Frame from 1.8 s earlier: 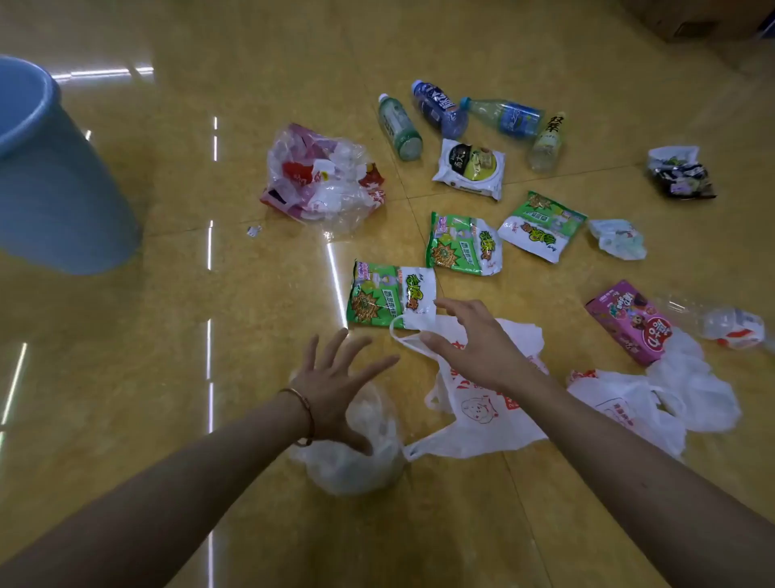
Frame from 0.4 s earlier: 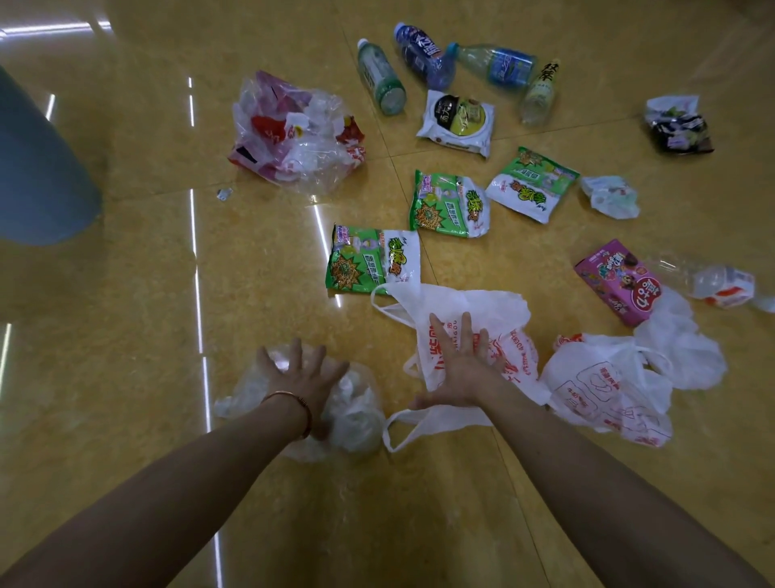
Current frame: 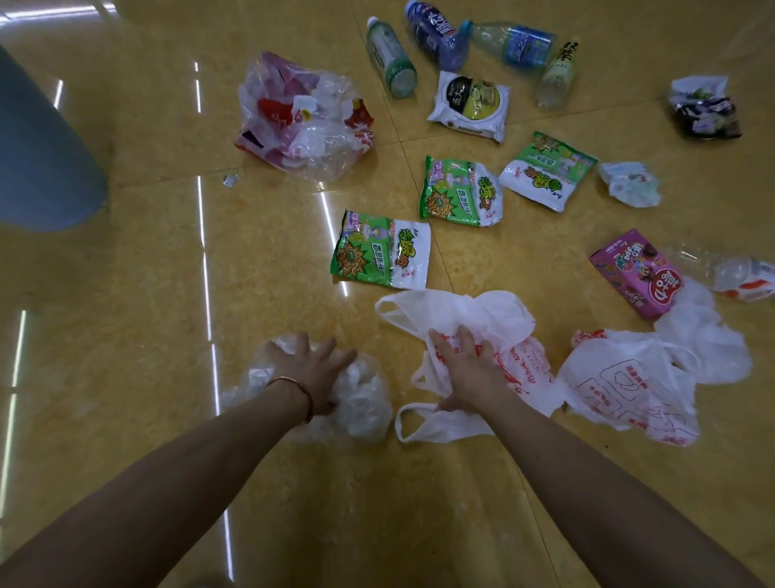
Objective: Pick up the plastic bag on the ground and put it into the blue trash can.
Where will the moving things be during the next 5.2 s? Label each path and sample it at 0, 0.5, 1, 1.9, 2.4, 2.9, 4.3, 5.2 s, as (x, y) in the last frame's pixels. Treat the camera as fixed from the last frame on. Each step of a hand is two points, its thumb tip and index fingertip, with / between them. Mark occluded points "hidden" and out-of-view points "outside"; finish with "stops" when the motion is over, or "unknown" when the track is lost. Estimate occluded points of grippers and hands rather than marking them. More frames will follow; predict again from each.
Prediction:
clear crumpled plastic bag: (329, 398) (343, 383) (372, 298) hidden hidden hidden hidden hidden
white plastic bag with red print: (475, 361) (491, 392) (494, 314) hidden hidden hidden hidden hidden
left hand: (335, 403)/(353, 343) (329, 362)/(347, 323) (357, 293)/(346, 267) unknown
right hand: (434, 404)/(435, 329) (470, 389)/(461, 379) (496, 304)/(498, 307) unknown

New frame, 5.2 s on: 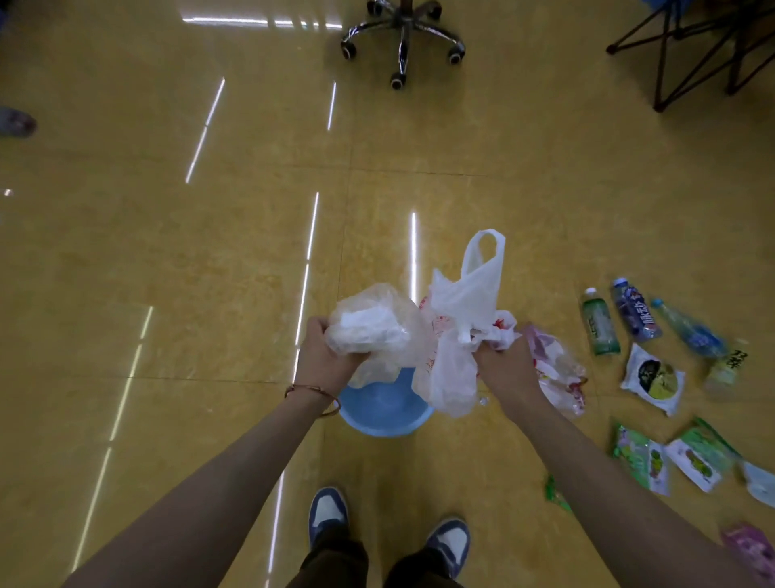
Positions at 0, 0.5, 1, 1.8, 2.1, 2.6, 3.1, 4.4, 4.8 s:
clear crumpled plastic bag: (375, 332) (389, 375) hidden hidden hidden hidden hidden hidden hidden
white plastic bag with red print: (461, 327) (436, 361) (400, 367) (383, 378) (392, 382) (386, 384) (417, 396) stops
left hand: (381, 345)/(341, 324) (370, 378)/(374, 354) (374, 387)/(382, 359) (372, 378)/(368, 369) (375, 390)/(371, 377) (386, 379)/(377, 362) (489, 369)/(482, 343) unknown
right hand: (472, 338)/(473, 343) (438, 367)/(438, 374) (406, 367)/(401, 365) (380, 372)/(383, 364) (383, 386)/(392, 379) (383, 375)/(390, 375) (525, 367)/(536, 348) unknown

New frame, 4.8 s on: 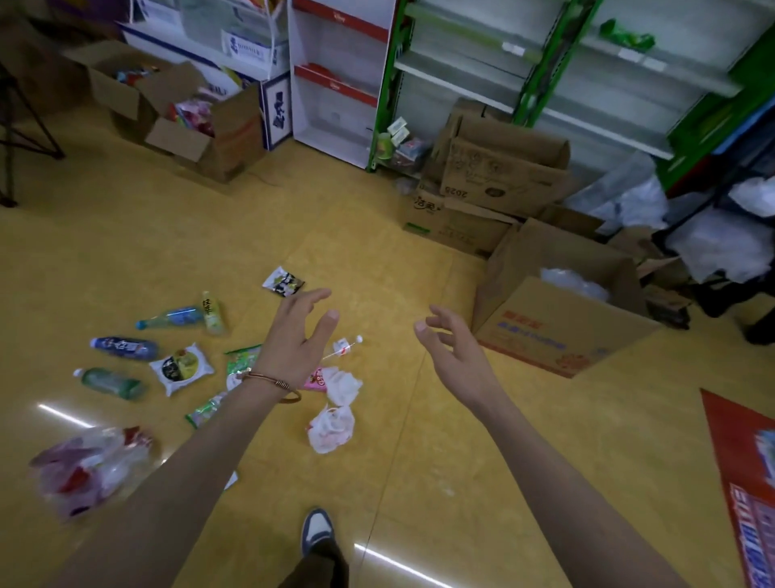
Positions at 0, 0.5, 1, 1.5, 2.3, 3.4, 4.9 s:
left hand: (334, 310)/(332, 288) (335, 220)/(331, 203) (327, 206)/(306, 201) (300, 272)/(282, 270) (305, 353)/(292, 348) (341, 437)/(338, 402) (313, 418)/(312, 410)
right hand: (420, 318)/(431, 299) (389, 210)/(393, 202) (369, 193)/(361, 187) (330, 254)/(322, 247) (317, 333)/(315, 327) (326, 379)/(323, 365) (346, 407)/(335, 390)

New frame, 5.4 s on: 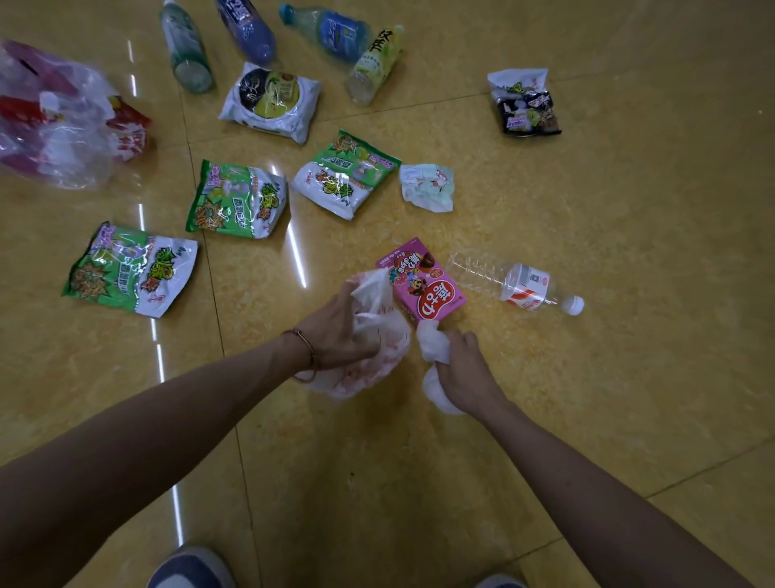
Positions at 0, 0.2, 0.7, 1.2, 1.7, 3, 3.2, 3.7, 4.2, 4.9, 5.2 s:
white plastic bag with red print: (363, 339) (360, 319) hidden hidden hidden hidden hidden hidden hidden hidden hidden
plain white plastic bag: (437, 367) (437, 340) (477, 289) hidden hidden hidden hidden hidden hidden hidden hidden
left hand: (385, 350)/(365, 295) (381, 348)/(366, 276) (360, 242)/(336, 241) unknown
right hand: (441, 360)/(441, 340) (439, 329)/(446, 313) (482, 272)/(480, 272) unknown

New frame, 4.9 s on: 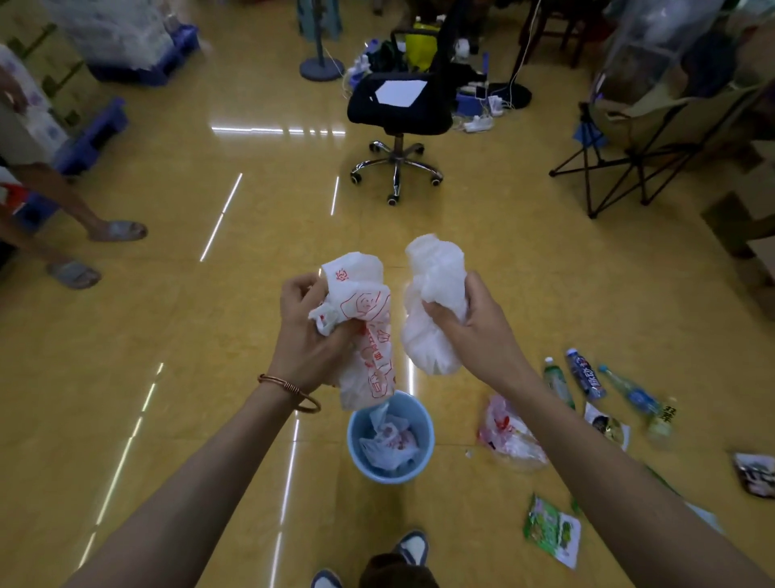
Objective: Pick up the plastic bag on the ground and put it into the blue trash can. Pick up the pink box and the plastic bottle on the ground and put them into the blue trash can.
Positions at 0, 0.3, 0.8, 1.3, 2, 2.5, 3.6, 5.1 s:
white plastic bag with red print: (360, 325) (381, 313) (376, 339) (385, 376) (387, 411) (386, 420) (386, 438) (531, 478)
plain white plastic bag: (434, 302) (438, 306) (428, 347) (415, 383) (403, 418) (404, 437) hidden hidden
left hand: (360, 316)/(355, 302) (379, 318)/(363, 314) (376, 347)/(371, 337) (382, 385)/(378, 372) (384, 428)/(377, 415) (383, 431)/(384, 415) (387, 433)/(393, 415) (773, 586)/(762, 550)
right hand: (426, 298)/(435, 274) (436, 306)/(443, 290) (426, 350)/(434, 334) (414, 386)/(420, 373) (401, 426)/(411, 412) (391, 445)/(395, 422) (396, 436)/(396, 422) outside

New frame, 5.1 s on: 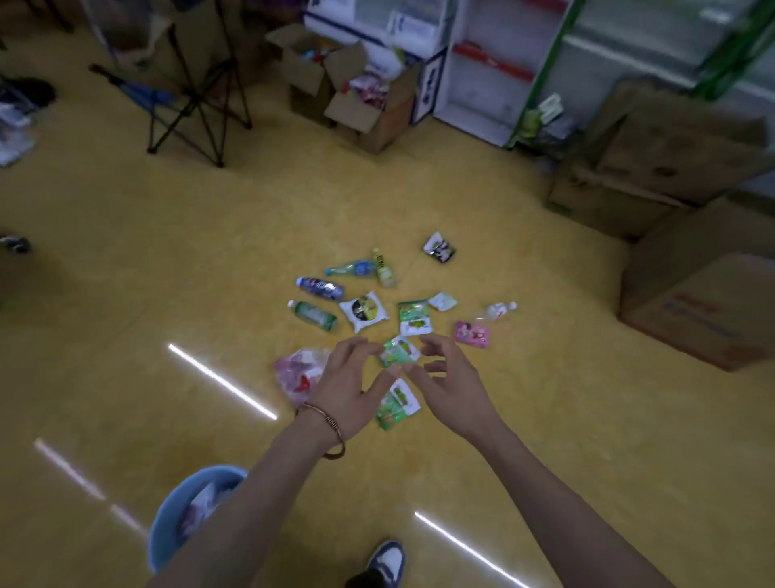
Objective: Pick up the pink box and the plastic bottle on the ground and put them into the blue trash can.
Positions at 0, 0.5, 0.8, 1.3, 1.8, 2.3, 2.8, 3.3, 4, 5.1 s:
left hand: (394, 366)/(385, 344) (558, 278)/(549, 257) (629, 232)/(622, 220) (621, 178)/(615, 164) (607, 114)/(592, 118) (572, 119)/(558, 131) (527, 183)/(517, 182) (485, 263)/(476, 263) (476, 339)/(475, 318) (467, 336)/(456, 314)
right hand: (405, 360)/(420, 331) (639, 297)/(652, 272) (702, 262)/(715, 243) (689, 180)/(695, 165) (634, 121)/(621, 112) (589, 123)/(577, 117) (552, 177)/(544, 169) (500, 264)/(494, 256) (495, 322)/(477, 304) (487, 319)/(480, 303)

